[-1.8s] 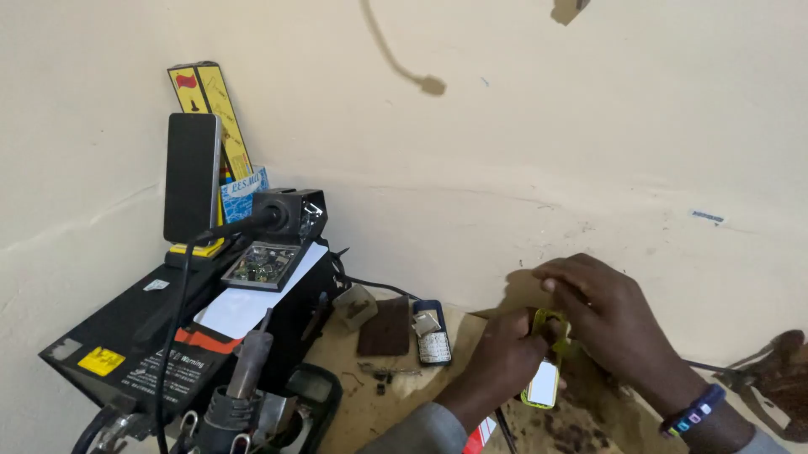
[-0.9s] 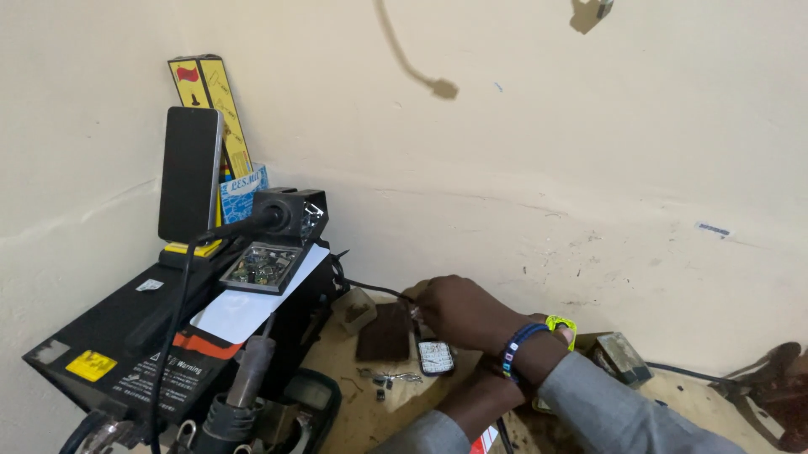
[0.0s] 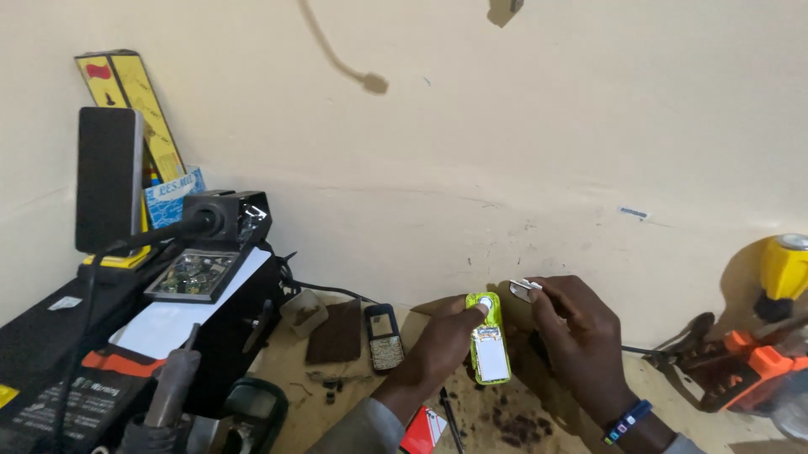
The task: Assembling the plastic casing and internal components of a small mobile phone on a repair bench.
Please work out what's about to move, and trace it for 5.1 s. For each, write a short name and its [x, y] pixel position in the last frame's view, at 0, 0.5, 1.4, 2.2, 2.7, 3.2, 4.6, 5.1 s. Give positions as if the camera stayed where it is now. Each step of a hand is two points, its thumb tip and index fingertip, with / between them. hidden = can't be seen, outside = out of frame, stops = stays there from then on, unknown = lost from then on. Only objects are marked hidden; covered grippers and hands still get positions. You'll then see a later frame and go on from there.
small silver metal plate: [524, 290] [519, 297] [522, 299] [526, 297] [520, 299] [518, 300] [489, 320] [500, 314]
left hand: [485, 303]/[499, 313] [490, 345]/[505, 319] [480, 339]/[500, 316] [477, 336]/[498, 313] [485, 325]/[498, 313] [481, 327]/[498, 318] [458, 271]/[482, 300] [461, 274]/[495, 311]
right hand: [538, 295]/[529, 284] [533, 308]/[524, 293] [532, 312]/[524, 293] [531, 313]/[532, 305] [522, 318]/[527, 316] [522, 322]/[525, 312] [491, 335]/[491, 325] [502, 329]/[499, 321]

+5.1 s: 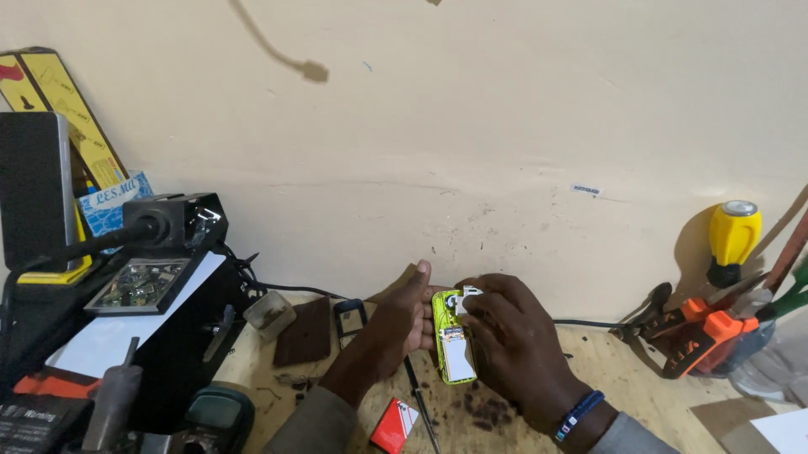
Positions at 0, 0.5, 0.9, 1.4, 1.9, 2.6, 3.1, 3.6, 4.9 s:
small silver metal plate: [467, 300] [478, 290] [475, 291] [462, 303] [450, 309] [447, 313] [445, 315] [447, 313] [449, 310]
left hand: [426, 262]/[464, 297] [433, 271]/[466, 298] [441, 282]/[465, 296] [436, 293]/[461, 292] [438, 290]/[462, 292] [438, 298]/[466, 297] [441, 304]/[469, 299] [429, 303]/[460, 298] [448, 317]/[468, 288]
right hand: [470, 314]/[467, 307] [481, 305]/[478, 295] [488, 308]/[476, 294] [474, 315]/[466, 302] [457, 325]/[450, 314] [458, 327]/[451, 315] [455, 329]/[451, 316] [457, 328]/[452, 317] [471, 306]/[463, 294]

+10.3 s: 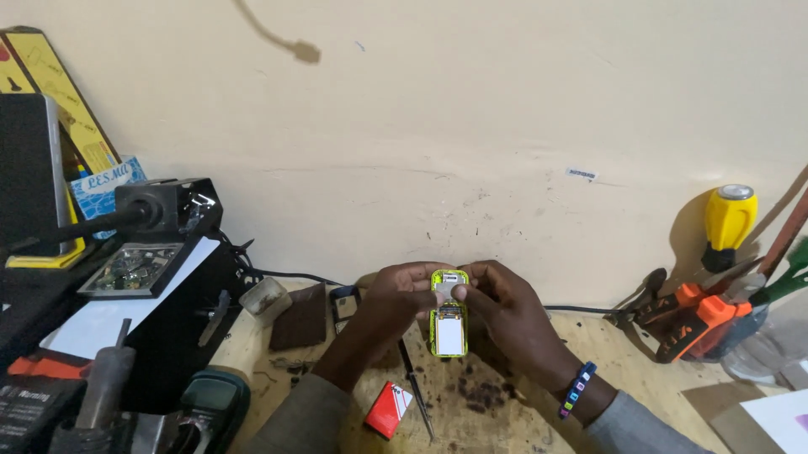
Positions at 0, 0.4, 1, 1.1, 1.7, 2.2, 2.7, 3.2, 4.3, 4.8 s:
lime green mobile phone body: [449, 313] [450, 316] [443, 317] [443, 319] [437, 308] [422, 293] [417, 285] [422, 290] [433, 301] [434, 299]
small silver metal plate: [448, 289] [449, 291] [447, 290] [447, 290] [442, 281] [428, 269] [419, 259] [421, 263] [435, 275] [435, 272]
thin dark metal tweezers: [415, 388] [415, 388] [415, 388] [415, 388] [415, 388] [422, 387] [427, 372] [480, 261] [504, 250] [495, 270]
left hand: [442, 296]/[459, 274] [444, 299]/[462, 277] [446, 288]/[460, 282] [447, 288]/[461, 283] [443, 277]/[449, 296] [430, 263]/[433, 283] [421, 256]/[428, 257] [433, 262]/[435, 255] [438, 288]/[441, 265] [448, 298]/[447, 263]
right hand: [457, 287]/[457, 290] [458, 288]/[460, 295] [452, 290]/[447, 291] [453, 289]/[445, 288] [465, 282]/[459, 272] [419, 379]/[442, 380] [428, 385]/[465, 382] [478, 296]/[476, 258] [477, 265]/[486, 250] [457, 276]/[448, 272]

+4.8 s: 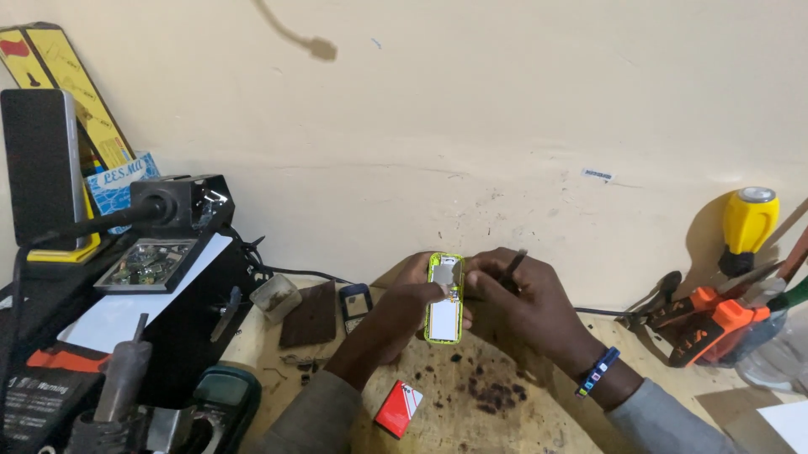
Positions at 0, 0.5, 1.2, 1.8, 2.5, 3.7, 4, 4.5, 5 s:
lime green mobile phone body: [444, 298] [443, 297] [445, 300] [446, 302] [450, 315] stops
small silver metal plate: [446, 271] [446, 268] [449, 273] [452, 274] [459, 291] stops
thin dark metal tweezers: [509, 270] [490, 300] [493, 303] [502, 315] [518, 274] [520, 275] [520, 275] [520, 282] [524, 272]
left hand: [460, 298]/[458, 262] [453, 296]/[461, 258] [452, 302]/[463, 262] [454, 288]/[461, 268] [464, 299]/[472, 277] [464, 304]/[476, 284] stops
right hand: [468, 275]/[460, 271] [475, 294]/[449, 282] [482, 299]/[452, 286] [494, 312]/[451, 297] [471, 280]/[475, 263] [478, 287]/[482, 275] [478, 289]/[483, 278] [478, 292]/[481, 283] [476, 281]/[479, 270]

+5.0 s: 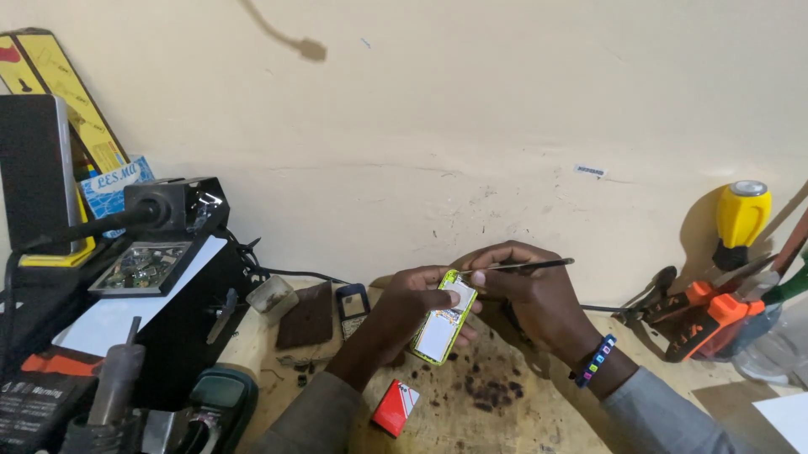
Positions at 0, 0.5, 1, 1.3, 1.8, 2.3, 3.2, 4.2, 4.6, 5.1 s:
lime green mobile phone body: [444, 317] [440, 312] [438, 312] [441, 311] [442, 311] [441, 311] [440, 304] [448, 289] [453, 289] [442, 294]
small silver metal plate: [457, 291] [452, 290] [451, 290] [454, 290] [454, 289] [453, 289] [449, 279] [449, 262] [452, 261] [444, 269]
thin dark metal tweezers: [516, 266] [512, 267] [512, 268] [512, 266] [511, 266] [508, 271] [516, 263] [513, 289] [513, 284] [489, 295]
left hand: [459, 299]/[474, 283] [453, 272]/[467, 277] [453, 277]/[466, 278] [453, 277]/[467, 278] [455, 288]/[469, 278] [455, 288]/[467, 276] [449, 294]/[465, 269] [450, 281]/[458, 244] [456, 275]/[461, 260] [445, 285]/[457, 269]
right hand: [470, 277]/[473, 265] [467, 278]/[469, 267] [468, 277]/[469, 267] [468, 276]/[471, 264] [466, 277]/[468, 266] [463, 276]/[465, 266] [468, 274]/[471, 262] [456, 280]/[458, 295] [460, 279]/[465, 296] [483, 320]/[486, 340]

